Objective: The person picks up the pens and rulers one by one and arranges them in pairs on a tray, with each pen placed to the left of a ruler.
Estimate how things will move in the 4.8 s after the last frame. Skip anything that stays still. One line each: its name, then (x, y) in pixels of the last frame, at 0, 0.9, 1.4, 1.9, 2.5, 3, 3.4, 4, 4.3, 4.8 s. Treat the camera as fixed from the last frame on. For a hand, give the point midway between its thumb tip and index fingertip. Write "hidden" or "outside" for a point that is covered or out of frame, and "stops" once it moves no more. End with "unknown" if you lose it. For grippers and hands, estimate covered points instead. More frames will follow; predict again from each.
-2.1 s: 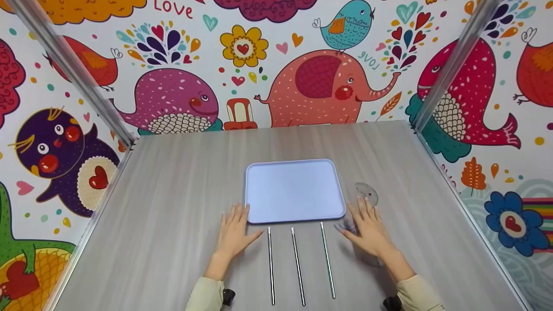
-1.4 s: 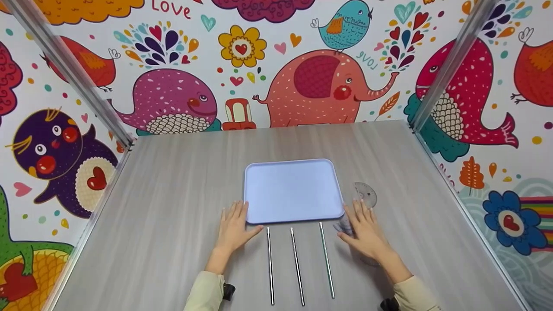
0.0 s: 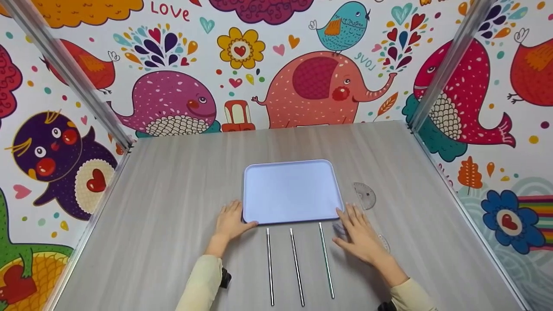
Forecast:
right hand: (335, 228) (334, 229) (333, 230) (328, 234) (319, 239) (308, 248) (299, 254) (287, 271) (279, 277) (273, 286)

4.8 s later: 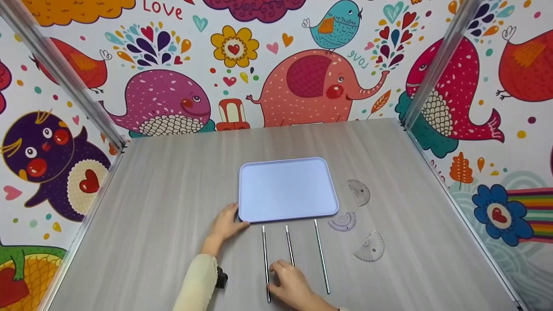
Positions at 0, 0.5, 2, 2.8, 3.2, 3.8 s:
silver metal pen: (266, 263) (266, 263) (269, 264) (270, 251) (270, 236) (267, 215)
right hand: (269, 283) (266, 285) (268, 282) (270, 270) (270, 255) (267, 233)

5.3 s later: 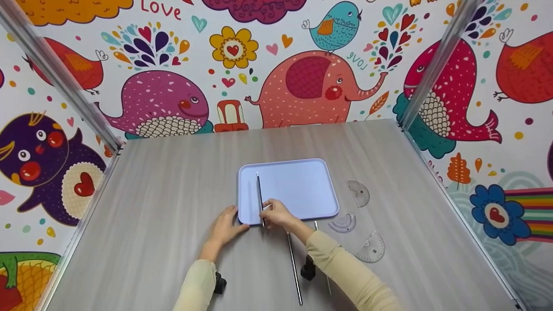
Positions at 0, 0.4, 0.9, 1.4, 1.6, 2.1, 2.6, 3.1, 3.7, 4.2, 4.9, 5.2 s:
right hand: (260, 217) (260, 212) (258, 207) (259, 207) (258, 207) (257, 207) (255, 207) (255, 208) (256, 207) (258, 203) (262, 204) (264, 205)

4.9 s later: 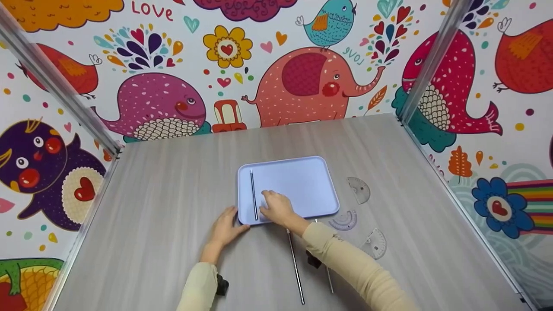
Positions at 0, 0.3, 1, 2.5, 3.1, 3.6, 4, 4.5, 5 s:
large clear protractor: (375, 244) (375, 244) (375, 244) (375, 244) (375, 244) (375, 244) (370, 246) (371, 245) (384, 252)
right hand: (262, 204) (263, 205) (274, 215) (331, 224) (350, 234) (364, 253) (367, 253) (368, 253) (378, 249)

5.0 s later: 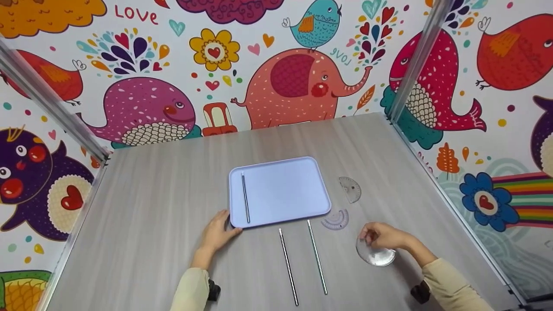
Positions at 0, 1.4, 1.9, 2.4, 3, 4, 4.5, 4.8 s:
large clear protractor: (374, 251) (355, 243) (343, 232) (327, 217) (314, 209) (297, 206) (288, 206) (284, 205)
right hand: (369, 247) (352, 236) (343, 226) (324, 212) (312, 205) (295, 200) (287, 201) (283, 200)

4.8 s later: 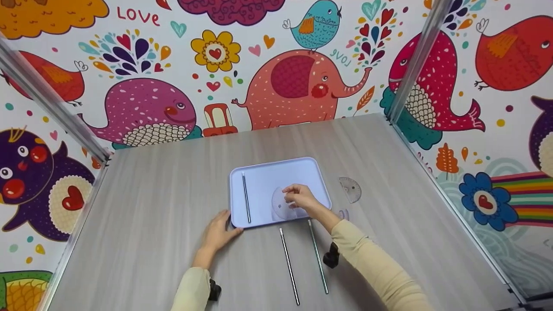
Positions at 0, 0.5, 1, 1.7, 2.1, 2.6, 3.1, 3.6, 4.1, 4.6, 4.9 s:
large clear protractor: (285, 205) (279, 203) (274, 201) (268, 200) (263, 199) (262, 198) stops
right hand: (284, 200) (278, 200) (273, 198) (269, 196) (266, 196) (263, 194) (262, 193) (264, 196) (264, 195) (267, 192) (266, 189)

